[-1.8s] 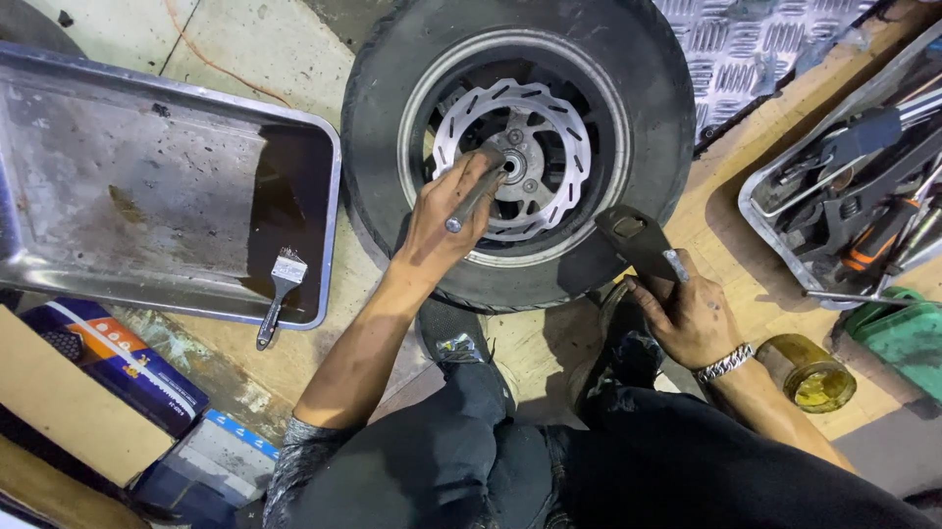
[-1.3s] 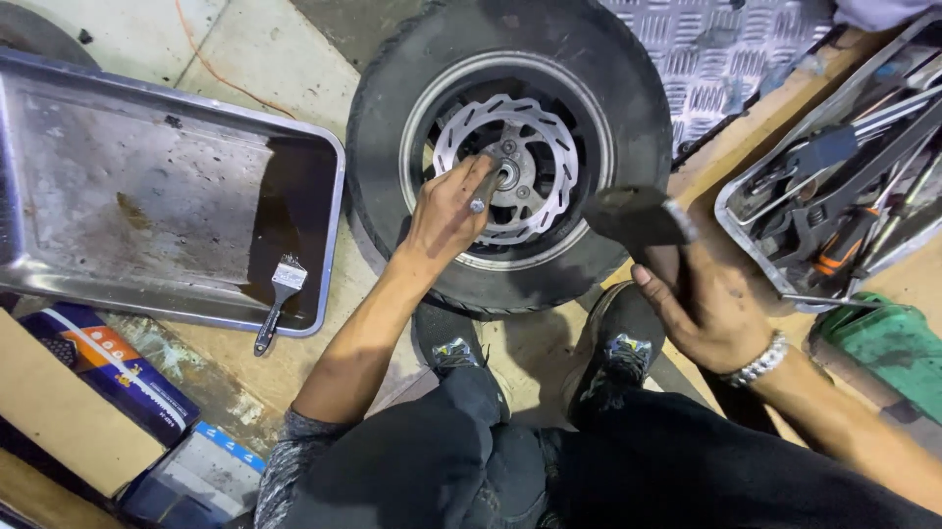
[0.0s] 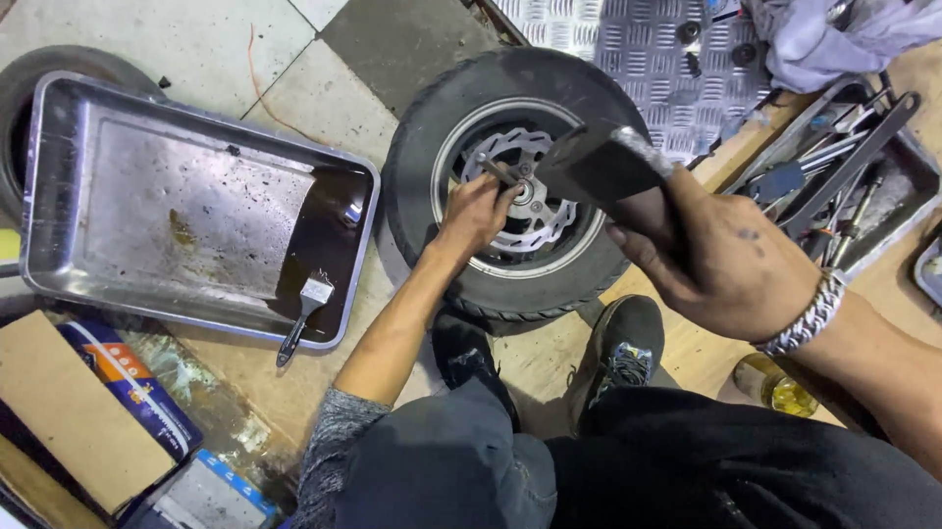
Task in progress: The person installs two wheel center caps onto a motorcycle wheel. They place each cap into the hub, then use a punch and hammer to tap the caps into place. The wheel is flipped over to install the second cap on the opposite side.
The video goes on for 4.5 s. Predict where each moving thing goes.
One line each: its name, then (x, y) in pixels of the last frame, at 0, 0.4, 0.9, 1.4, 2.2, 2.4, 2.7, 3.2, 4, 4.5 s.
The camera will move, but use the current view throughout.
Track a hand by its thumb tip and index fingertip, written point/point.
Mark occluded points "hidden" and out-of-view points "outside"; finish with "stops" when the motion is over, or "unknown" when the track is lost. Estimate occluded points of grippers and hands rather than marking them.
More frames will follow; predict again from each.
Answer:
steel-headed hammer: (606, 169) (624, 162) (586, 189) (625, 184) (617, 173) (587, 188) (576, 202) (582, 191) (576, 178) (592, 174)
metal punch rod: (500, 172) (517, 180) (524, 178) (529, 186) (522, 184) hidden hidden hidden hidden hidden
left hand: (519, 187)/(513, 173) (529, 192)/(521, 184) (527, 198)/(536, 167) (527, 200)/(528, 177) (522, 204)/(527, 173) (525, 206)/(518, 199) (515, 206)/(527, 175) (524, 209)/(528, 194) (524, 191)/(526, 168) (517, 198)/(518, 178)
right hand: (621, 245)/(630, 193) (638, 240)/(649, 154) (612, 256)/(638, 228) (634, 257)/(649, 197) (633, 253)/(652, 204) (607, 259)/(639, 243) (605, 265)/(633, 242) (616, 258)/(629, 196) (606, 247)/(629, 213) (604, 247)/(632, 209)

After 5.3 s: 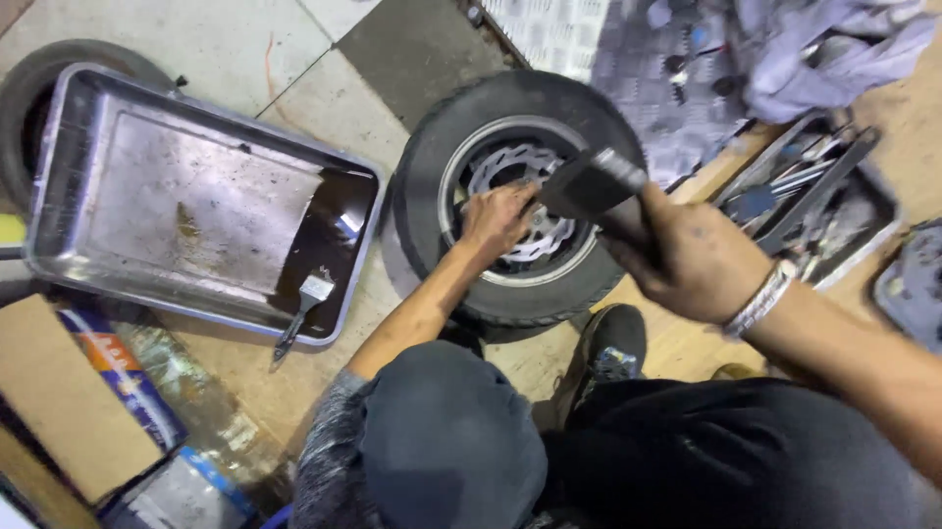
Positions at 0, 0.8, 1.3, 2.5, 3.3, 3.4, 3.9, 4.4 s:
steel-headed hammer: (593, 185) (595, 192) (625, 181) (625, 173) (590, 191) (603, 180) (609, 174) (645, 186)
left hand: (540, 207)/(543, 182) (531, 207)/(526, 195) (538, 211)/(535, 202) (537, 210)/(536, 194) (543, 207)/(545, 191) (541, 204)/(545, 188) (528, 199)/(524, 189) (520, 203)/(521, 204)
right hand: (615, 247)/(633, 206) (609, 249)/(630, 219) (638, 250)/(663, 256) (642, 244)/(651, 197) (617, 244)/(646, 223) (622, 239)/(645, 221) (626, 244)/(642, 170) (663, 243)/(690, 189)

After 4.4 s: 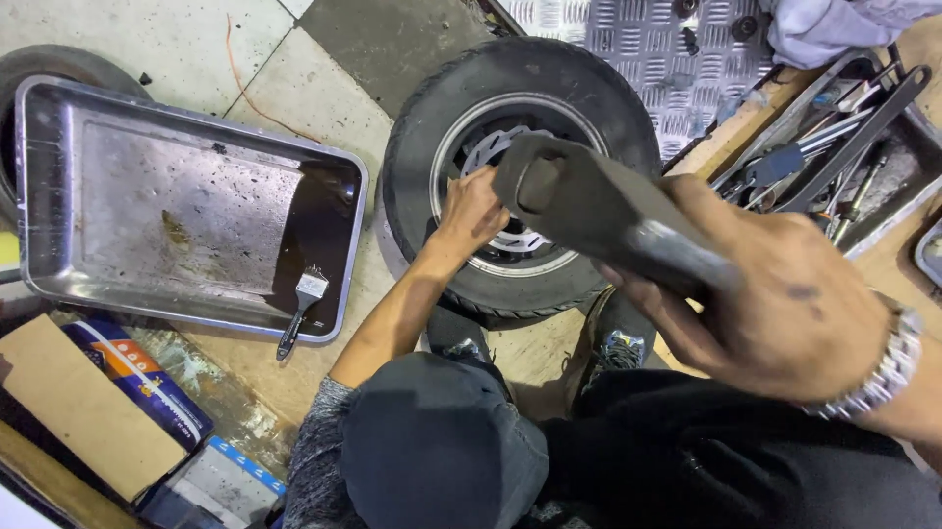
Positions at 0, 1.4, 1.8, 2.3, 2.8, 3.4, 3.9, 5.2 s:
steel-headed hammer: (611, 213) (600, 211) (591, 172) (566, 207) (561, 196) (596, 175) (588, 194) (644, 274)
metal punch rod: hidden hidden (500, 166) (523, 191) (528, 186) (534, 180) hidden (548, 259)
left hand: (502, 194)/(502, 195) (517, 192)/(512, 190) (527, 188)/(513, 178) (519, 204)/(523, 188) (529, 195)/(528, 183) (532, 188)/(532, 170) (531, 203)/(536, 190) (542, 286)/(529, 274)
right hand: (635, 277)/(661, 221) (622, 291)/(654, 225) (603, 252)/(609, 209) (584, 268)/(616, 246) (595, 252)/(621, 232) (606, 234)/(641, 190) (624, 262)/(630, 216) (636, 298)/(642, 290)

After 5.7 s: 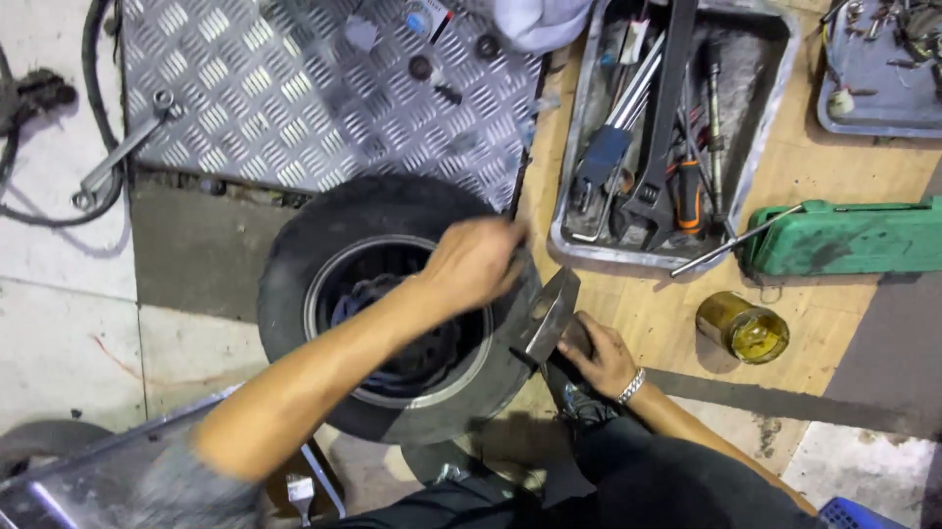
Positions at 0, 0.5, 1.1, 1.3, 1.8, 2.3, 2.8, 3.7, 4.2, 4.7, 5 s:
steel-headed hammer: (549, 320) (549, 324) (564, 309) (570, 300) (570, 300) (567, 303) (567, 304) (563, 301) stops
metal punch rod: hidden hidden hidden hidden hidden hidden hidden hidden (433, 392) (319, 466) (298, 449)
small black ring-shaped center cap: hidden hidden (345, 331) (366, 345) (371, 342) (364, 354) (363, 351) (369, 355) stops
left hand: (523, 258)/(519, 235) outside (364, 328)/(363, 310) (383, 345)/(378, 333) (388, 336)/(388, 330) (388, 370)/(390, 346) (381, 375)/(385, 351) (394, 378)/(393, 351) (453, 417)/(442, 394) (324, 480)/(309, 478) (282, 465)/(277, 462)
right hand: (557, 345)/(573, 314) (561, 349)/(575, 313) (581, 336)/(593, 307) (586, 328)/(597, 302) (583, 325)/(595, 307) (577, 328)/(585, 312) (576, 329)/(586, 317) (573, 327)/(584, 318) (571, 327)/(580, 312) (572, 325)/(580, 318) (568, 326)/(579, 325)

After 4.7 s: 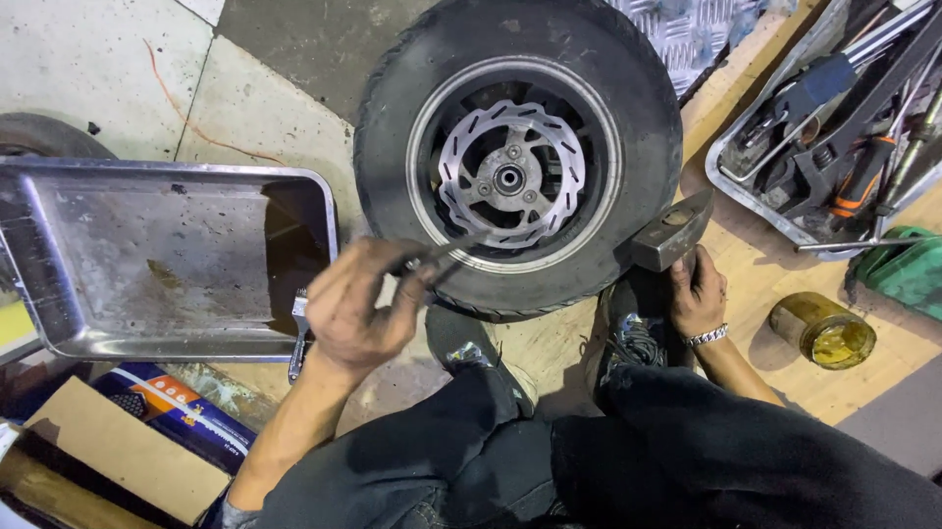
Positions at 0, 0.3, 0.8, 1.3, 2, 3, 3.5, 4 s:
steel-headed hammer: (671, 232) (669, 233) (668, 236) (588, 236) (519, 250) (523, 227) (507, 246) (514, 243)
metal punch rod: (439, 253) (461, 207) (487, 213) (491, 160) hidden hidden hidden hidden
left hand: (437, 270)/(425, 259) (437, 216)/(431, 211) (500, 210)/(493, 188) (494, 203)/(492, 175) (509, 214)/(501, 198) (491, 210)/(498, 190) (482, 208)/(498, 196) (495, 202)/(502, 193)
right hand: (676, 259)/(680, 258) (674, 257)/(679, 263) (669, 262)/(683, 248) (631, 322)/(654, 245) (578, 357)/(573, 245) (587, 323)/(589, 256) (575, 336)/(569, 265) (577, 341)/(573, 268)

